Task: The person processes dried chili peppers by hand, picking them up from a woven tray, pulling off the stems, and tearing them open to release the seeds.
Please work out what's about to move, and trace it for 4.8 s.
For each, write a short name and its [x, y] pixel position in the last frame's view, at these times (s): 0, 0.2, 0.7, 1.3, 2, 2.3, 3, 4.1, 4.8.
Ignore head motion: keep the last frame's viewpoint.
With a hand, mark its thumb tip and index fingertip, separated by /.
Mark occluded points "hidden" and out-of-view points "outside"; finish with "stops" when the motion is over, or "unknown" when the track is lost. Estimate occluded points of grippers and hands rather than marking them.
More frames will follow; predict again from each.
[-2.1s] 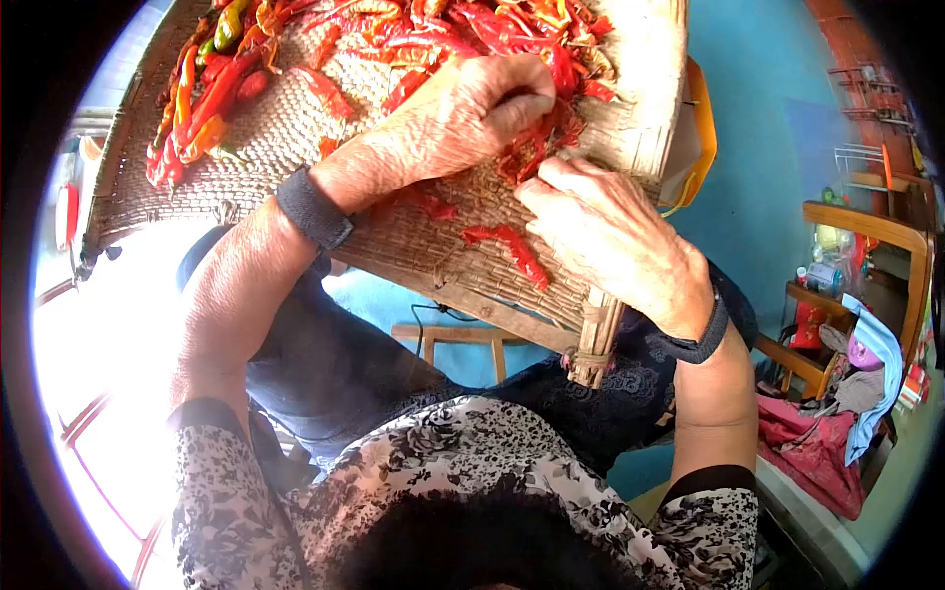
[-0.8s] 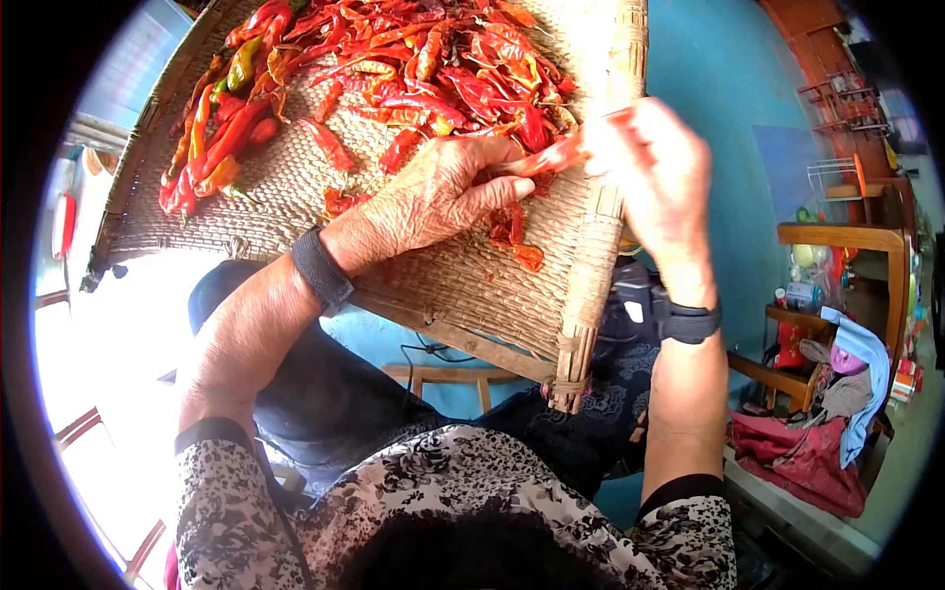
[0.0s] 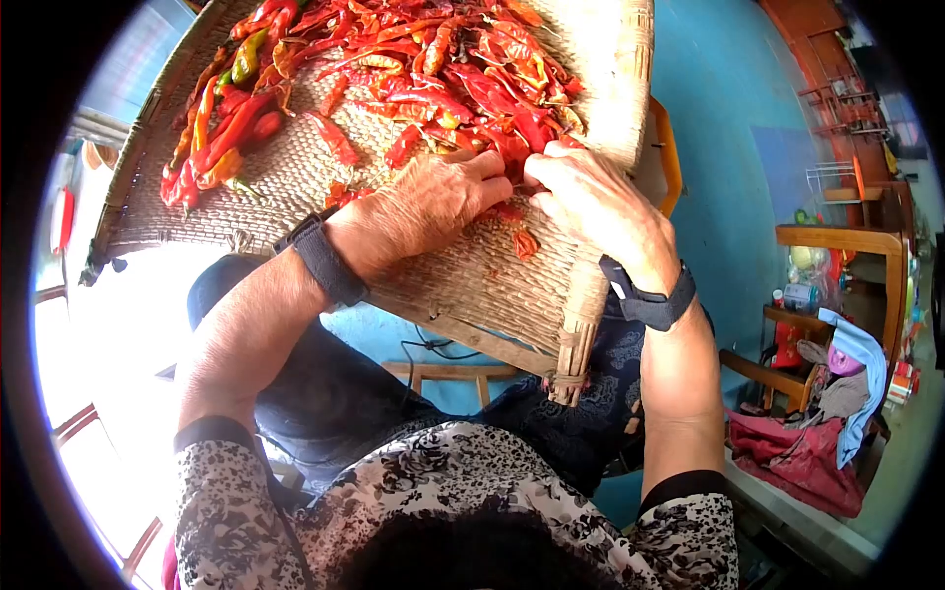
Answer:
dried red chili: [534, 133] [534, 131] [667, 95] hidden hidden hidden hidden hidden hidden
thin dried red chili: hidden hidden [482, 92] [513, 111] [703, 111] hidden hidden hidden hidden
red and yellow dried chili: hidden hidden hidden hidden hidden hidden [465, 81] [512, 134] [703, 127]
left hand: [475, 198]/[496, 188] [461, 183]/[474, 172] [494, 100]/[491, 120] [495, 96]/[505, 100] [481, 139]/[490, 118] [464, 146]/[485, 125] [461, 88]/[468, 92] [496, 132]/[491, 127] [463, 117]/[476, 104]
right hand: [542, 197]/[534, 165] [539, 189]/[536, 170] [686, 139]/[684, 127] [513, 168]/[518, 139] [670, 133]/[674, 139] [644, 133]/[643, 117] [555, 114]/[554, 103] [513, 164]/[516, 118] [706, 114]/[705, 105]

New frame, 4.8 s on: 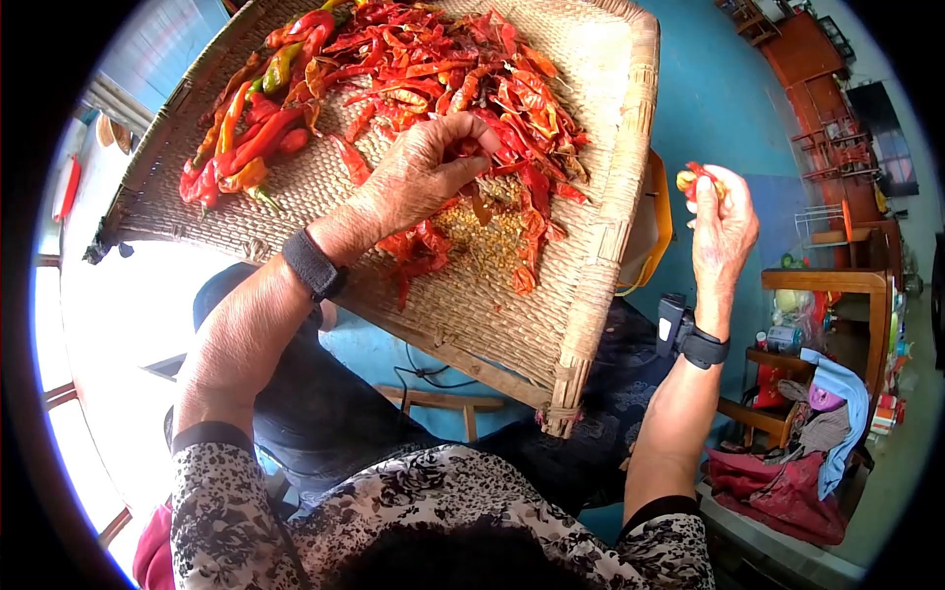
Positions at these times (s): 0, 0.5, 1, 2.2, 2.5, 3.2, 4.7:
small dried red chili: [470, 147] [498, 163] [496, 164] [520, 191] [618, 148] hidden hidden
left hand: [486, 162]/[498, 151] [517, 176]/[520, 170] [510, 178]/[521, 170] [508, 204]/[517, 193] [453, 216]/[464, 177] [407, 195]/[428, 185] [502, 219]/[512, 207]
right hand: [700, 172]/[700, 162] [581, 196]/[592, 157] [492, 234]/[501, 226] [521, 207]/[525, 198] [621, 158]/[624, 156] [654, 182]/[657, 170] [631, 199]/[645, 207]

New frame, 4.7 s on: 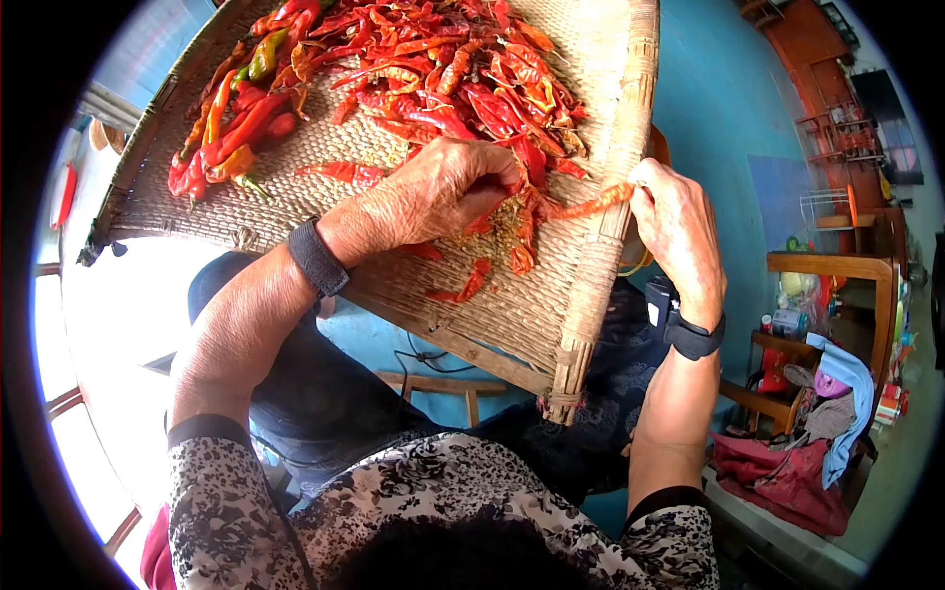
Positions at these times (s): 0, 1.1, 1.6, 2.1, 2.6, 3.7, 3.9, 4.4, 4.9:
dried red chili: hidden [513, 169] [636, 148] hidden hidden hidden hidden hidden hidden
handful of dried red chilies: hidden hidden [530, 88] [546, 94] [517, 169] [486, 224] hidden hidden hidden
long dried red chili: hidden hidden hidden hidden hidden [675, 115] [682, 158] hidden hidden
slender orange-red chili: hidden hidden hidden hidden hidden [464, 181] [476, 163] [509, 185] [683, 135]
left hand: [496, 195]/[506, 182] [506, 178]/[517, 171] [494, 153]/[502, 143] [552, 94]/[569, 55] [531, 165]/[539, 136] [485, 176]/[495, 163] [508, 172]/[504, 152] [504, 190]/[511, 172] [498, 194]/[506, 164]
right hand: [632, 173]/[648, 182] [609, 180]/[611, 156] [613, 145]/[621, 154] [655, 186]/[665, 160] [636, 182]/[645, 163] [706, 124]/[701, 119] [702, 157]/[706, 157] [500, 192]/[506, 173] [695, 124]/[684, 124]

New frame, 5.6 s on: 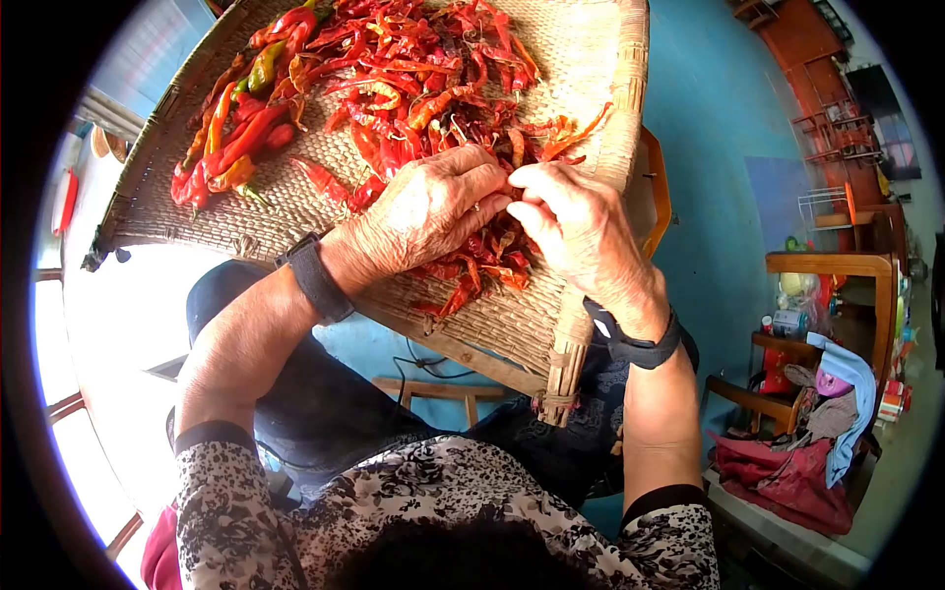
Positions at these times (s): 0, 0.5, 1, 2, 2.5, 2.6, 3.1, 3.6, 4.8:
small dried red chili: hidden hidden hidden hidden hidden hidden hidden [499, 162] [693, 131]
left hand: [497, 201]/[506, 182] [504, 214]/[508, 200] [505, 231]/[509, 220] [497, 239]/[498, 231] [496, 241]/[506, 228] [496, 240]/[505, 229] [513, 232]/[519, 217] [501, 185]/[511, 141] [507, 214]/[518, 197]
right hand: [513, 199]/[518, 182] [518, 220]/[526, 209] [542, 201]/[541, 174] [528, 222]/[523, 208] [526, 223]/[516, 207] [526, 222]/[516, 206] [519, 198]/[516, 190] [506, 189]/[513, 139] [715, 135]/[698, 134]

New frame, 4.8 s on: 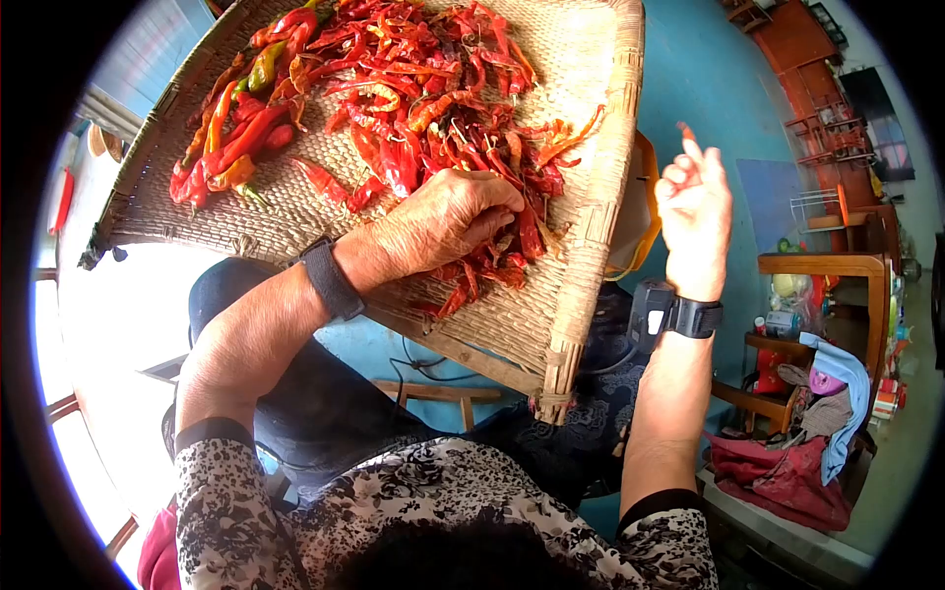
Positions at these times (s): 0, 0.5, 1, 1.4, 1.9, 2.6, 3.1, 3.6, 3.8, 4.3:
curved dried red chili: hidden [464, 234] [576, 151] [706, 137] hidden hidden hidden hidden hidden hidden
dried yellow-orange chili: hidden hidden hidden hidden [514, 203] [627, 157] hidden hidden hidden hidden
wrinkled orange-red chili: hidden hidden hidden hidden hidden hidden hidden [496, 175] [504, 186] [667, 122]
left hand: [506, 216]/[517, 200] [500, 149]/[499, 145] [506, 183]/[501, 170] [485, 231]/[489, 220] [502, 194]/[496, 187] [508, 265]/[509, 224] [485, 251]/[497, 237] [495, 182]/[487, 175] [505, 188]/[500, 179] [503, 220]/[510, 204]
right hand: [710, 140]/[693, 138] [449, 253]/[477, 247] [569, 169]/[569, 185] [694, 134]/[685, 138] [521, 196]/[526, 165] [648, 142]/[644, 139] [606, 154]/[605, 141] [493, 201]/[516, 197] [496, 215]/[515, 210] [661, 132]/[646, 136]

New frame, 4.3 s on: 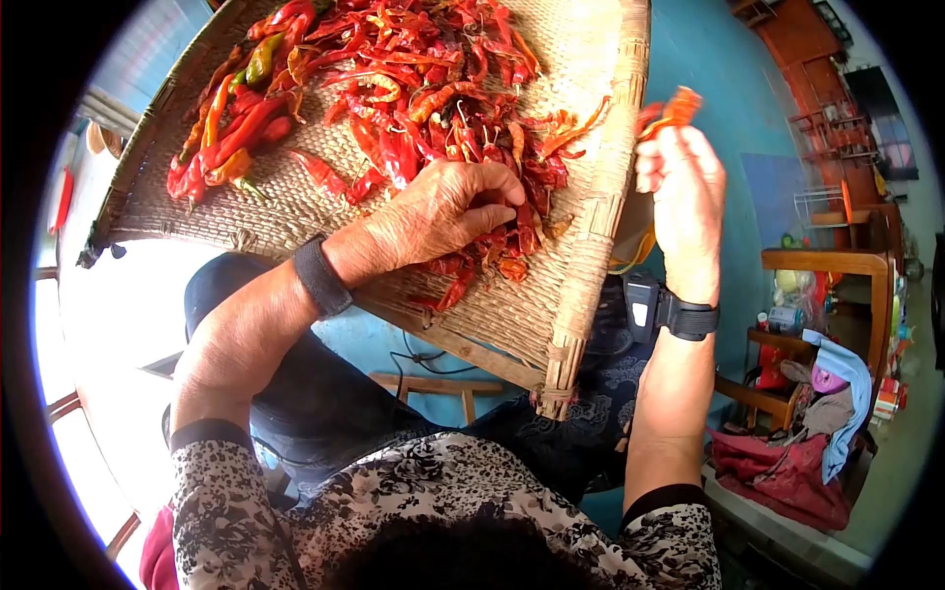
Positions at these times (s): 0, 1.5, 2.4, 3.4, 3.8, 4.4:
dried red chili: hidden hidden [532, 206] [661, 138] hidden hidden
left hand: [505, 212]/[512, 195] [503, 239]/[510, 228] [506, 241]/[510, 232] [502, 247]/[505, 233] [496, 273]/[507, 247] [501, 205]/[500, 188]
right hand: [667, 124]/[651, 127] [571, 179]/[572, 167] [549, 209]/[536, 181] [666, 138]/[667, 132] [549, 196]/[545, 191] [590, 163]/[592, 170]

